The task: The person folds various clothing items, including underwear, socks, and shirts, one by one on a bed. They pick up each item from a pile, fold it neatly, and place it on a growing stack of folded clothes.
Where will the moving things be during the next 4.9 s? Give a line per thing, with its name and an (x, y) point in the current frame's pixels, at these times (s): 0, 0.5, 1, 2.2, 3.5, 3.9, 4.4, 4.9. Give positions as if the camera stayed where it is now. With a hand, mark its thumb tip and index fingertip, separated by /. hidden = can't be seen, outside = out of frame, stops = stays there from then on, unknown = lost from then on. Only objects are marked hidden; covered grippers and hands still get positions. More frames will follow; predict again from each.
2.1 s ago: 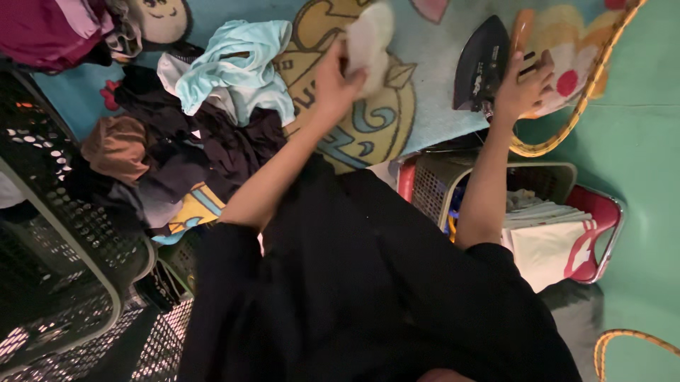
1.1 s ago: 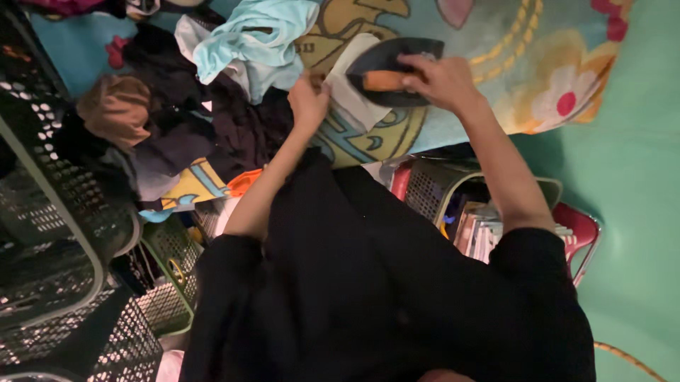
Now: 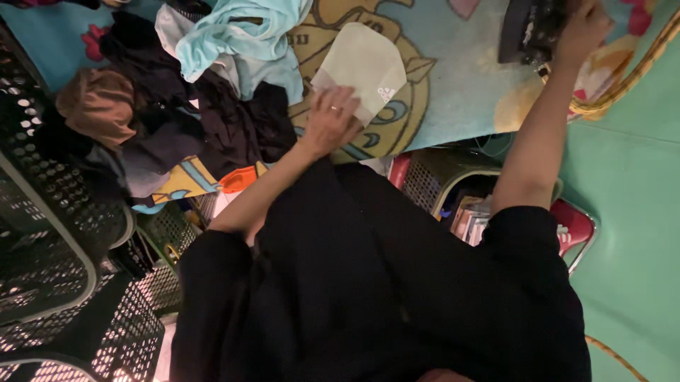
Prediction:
black clothes iron with brown handle: (533, 29) outside stops
cream underwear: (361, 72) (361, 72) (361, 67) outside outside outside stops
black underwear: (251, 125) (251, 125) (251, 125) (251, 125) (251, 125) (251, 125) (226, 110) (223, 119)
left hand: (357, 119)/(351, 95) (339, 124)/(354, 112) (341, 114)/(352, 98) outside outside outside (194, 95)/(162, 56) (165, 117)/(143, 97)
right hand: outside (420, 80)/(413, 63) (404, 96)/(388, 77) outside outside outside (245, 113)/(250, 101) (273, 104)/(276, 84)

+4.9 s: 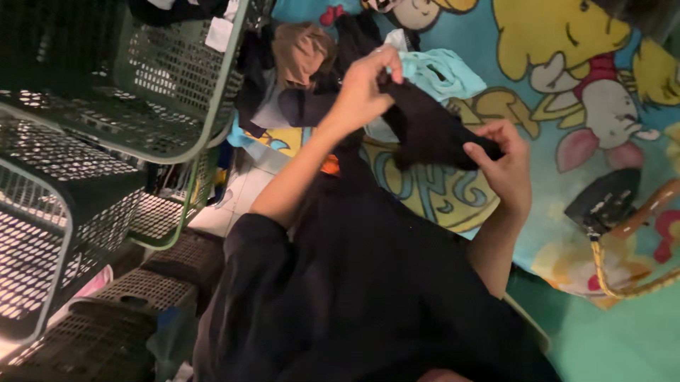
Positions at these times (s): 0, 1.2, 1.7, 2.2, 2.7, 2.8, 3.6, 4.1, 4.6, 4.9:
black underwear: (433, 129) (441, 132) (369, 45) (343, 3) (318, 2) (316, 1) (393, 72) (502, 144) (530, 111) (474, 142)
left hand: (389, 101)/(396, 82) (377, 126)/(365, 96) (298, 35)/(303, 16) outside outside outside outside (420, 84)/(418, 76) (427, 111)/(445, 103) (402, 136)/(413, 130)
right hand: (465, 144)/(478, 133) (521, 186)/(537, 178) (438, 63)/(446, 27) (399, 52)/(417, 48) (409, 35)/(421, 28) (389, 33)/(401, 32) (542, 133)/(551, 122) (583, 209)/(598, 199) (567, 199)/(573, 187) (511, 213)/(515, 204)

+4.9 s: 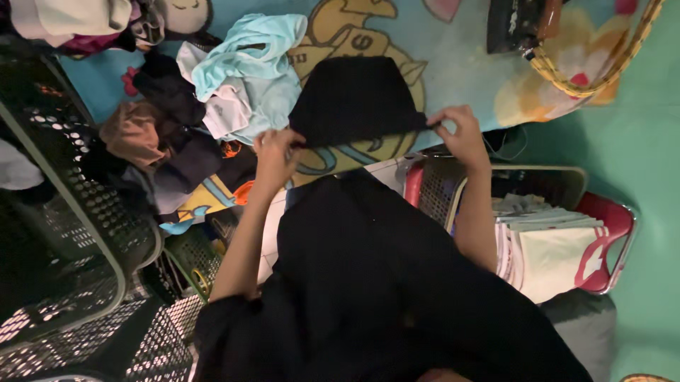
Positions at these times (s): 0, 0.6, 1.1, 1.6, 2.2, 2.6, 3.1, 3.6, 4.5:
black underwear: (356, 102) (359, 75) (411, 29) (378, 96) (370, 49) (334, 39) (286, 25) (231, 10) (231, 10)
light blue underwear: (271, 108) (271, 108) (271, 108) (271, 108) (271, 108) (271, 108) (273, 121) (200, 108) (175, 196)
left hand: (297, 150)/(300, 138) (360, 72)/(356, 45) (377, 54)/(385, 30) (355, 136)/(357, 123) (330, 107)/(321, 100) (279, 142)/(272, 138) (247, 120)/(241, 116) (79, 110)/(37, 101) (87, 232)/(60, 217)
right hand: (438, 128)/(434, 119) (377, 107)/(373, 109) (429, 72)/(433, 59) (395, 135)/(399, 128) (376, 59)/(379, 40) unknown

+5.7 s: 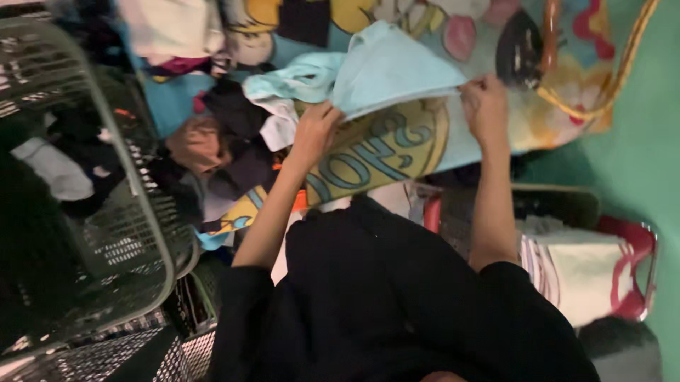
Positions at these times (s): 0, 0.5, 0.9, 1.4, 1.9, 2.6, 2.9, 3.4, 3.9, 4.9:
light blue underwear: (388, 72) (380, 106) (384, 99) (439, 29) (407, 91) outside (278, 21) (190, 127) stops
light blue underwear with white trim: (297, 77) (297, 77) (297, 77) (297, 77) (297, 77) (297, 77) (297, 77) (301, 90) (267, 150) (220, 189)
left hand: (334, 126)/(337, 117) (310, 109)/(314, 93) (371, 103)/(367, 87) (395, 91)/(403, 77) (383, 115)/(379, 105) (314, 147)/(311, 144) (278, 129)/(271, 122) (258, 100)/(256, 92) (223, 141)/(233, 137) (137, 211)/(149, 204)
right hand: (464, 98)/(463, 91) (430, 102)/(433, 91) (387, 124)/(385, 130) (429, 101)/(434, 85) (410, 120)/(417, 113) (349, 30)/(359, 9) (290, 53)/(291, 17) (334, 100)/(338, 99) (292, 148)/(294, 129) (279, 147)/(263, 172)

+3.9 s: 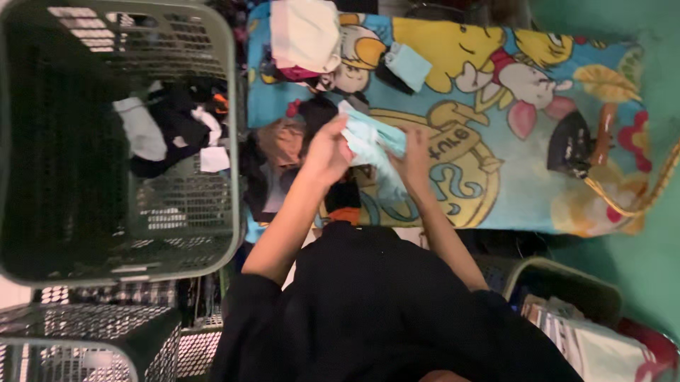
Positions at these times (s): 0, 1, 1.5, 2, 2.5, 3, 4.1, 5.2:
light blue underwear with white trim: (374, 143) (355, 156) (306, 200) (261, 129) (245, 169) (258, 139) (359, 170) (518, 103)
left hand: (350, 120)/(359, 119) (275, 150)/(285, 148) (253, 166)/(249, 157) (202, 105)/(196, 77) (207, 94)/(207, 82) (209, 109)/(197, 101) (325, 163)/(340, 153) (477, 88)/(490, 74)
right hand: (390, 150)/(402, 133) (438, 128)/(415, 146) (393, 243)/(392, 226) (316, 186)/(311, 174) (295, 268)/(302, 254) (310, 237)/(315, 213) (391, 120)/(389, 125) (565, 133)/(564, 135)

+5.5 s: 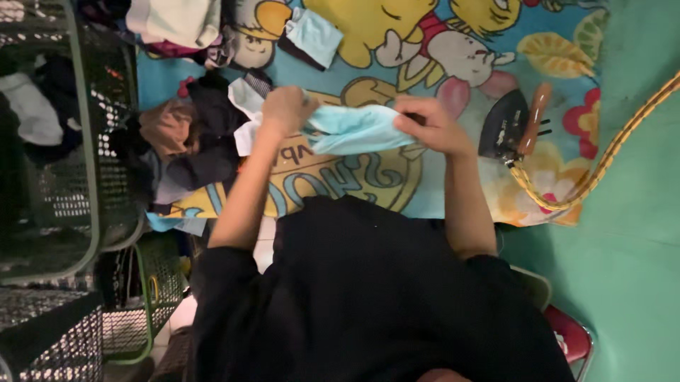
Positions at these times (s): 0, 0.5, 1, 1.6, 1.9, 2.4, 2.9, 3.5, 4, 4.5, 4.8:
light blue underwear with white trim: (358, 127) (420, 74) (378, 61) (358, 57) (388, 86) outside (396, 67) (377, 96) (383, 85) (440, 58) (395, 101)
left hand: (318, 100)/(302, 113) (376, 109)/(389, 58) (303, 31)/(309, 24) (359, 13)/(348, 8) (365, 52)/(367, 56) unknown
right hand: (397, 125)/(398, 126) (372, 102)/(369, 93) (453, 46)/(448, 29) (391, 50)/(394, 46) (445, 94)/(440, 91) (550, 32)/(565, 16) (467, 61)/(471, 52) (428, 128)/(434, 119) (387, 120)/(382, 124) (447, 95)/(451, 85) (396, 138)/(399, 129)

